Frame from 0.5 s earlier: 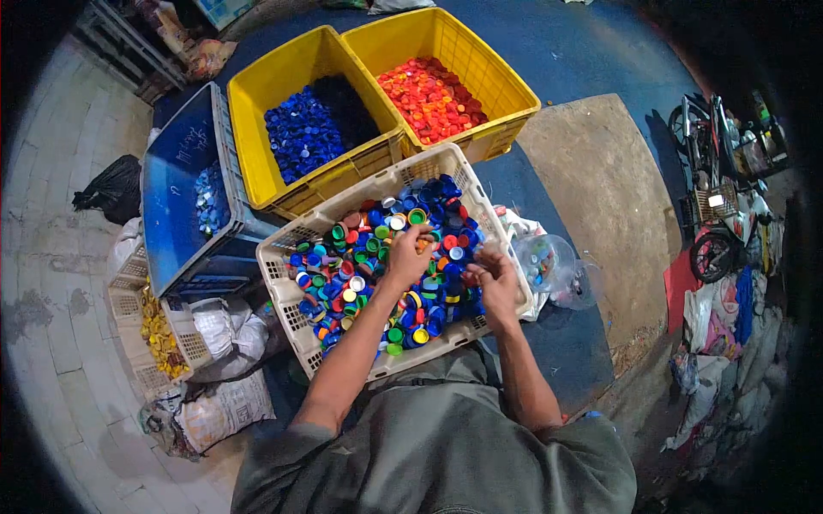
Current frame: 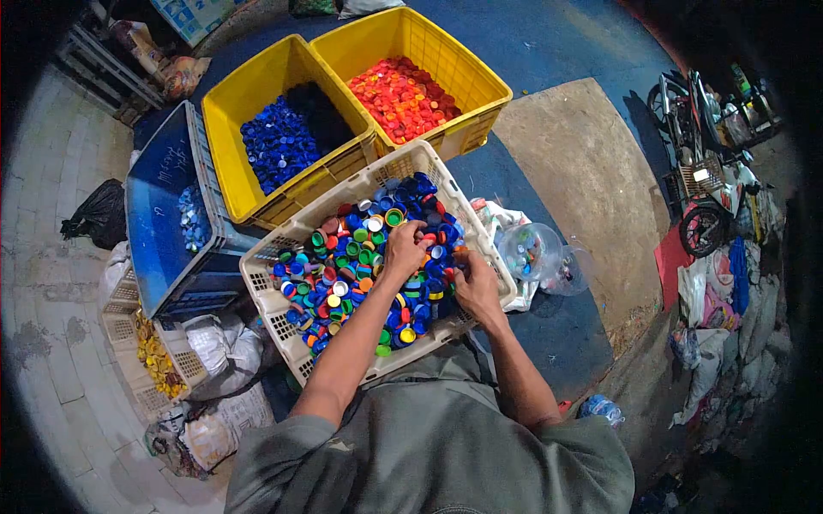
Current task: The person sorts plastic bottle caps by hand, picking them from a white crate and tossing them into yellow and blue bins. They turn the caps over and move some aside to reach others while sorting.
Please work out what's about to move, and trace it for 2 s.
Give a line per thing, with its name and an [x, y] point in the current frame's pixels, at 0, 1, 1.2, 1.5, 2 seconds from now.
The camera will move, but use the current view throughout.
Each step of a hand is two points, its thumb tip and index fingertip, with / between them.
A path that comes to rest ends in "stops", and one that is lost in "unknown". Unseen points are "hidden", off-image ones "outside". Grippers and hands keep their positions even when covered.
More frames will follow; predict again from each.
bunch of red-orange bottle caps: [423, 238] [393, 257] [401, 256] stops
left hand: [431, 242]/[424, 225] [400, 258]/[396, 248] [406, 259]/[402, 248] [407, 260]/[404, 251] [406, 254]/[404, 252]
right hand: [459, 270]/[459, 255] [438, 245]/[441, 238] [438, 249]/[442, 236] [441, 252]/[434, 239] [457, 259]/[450, 263]

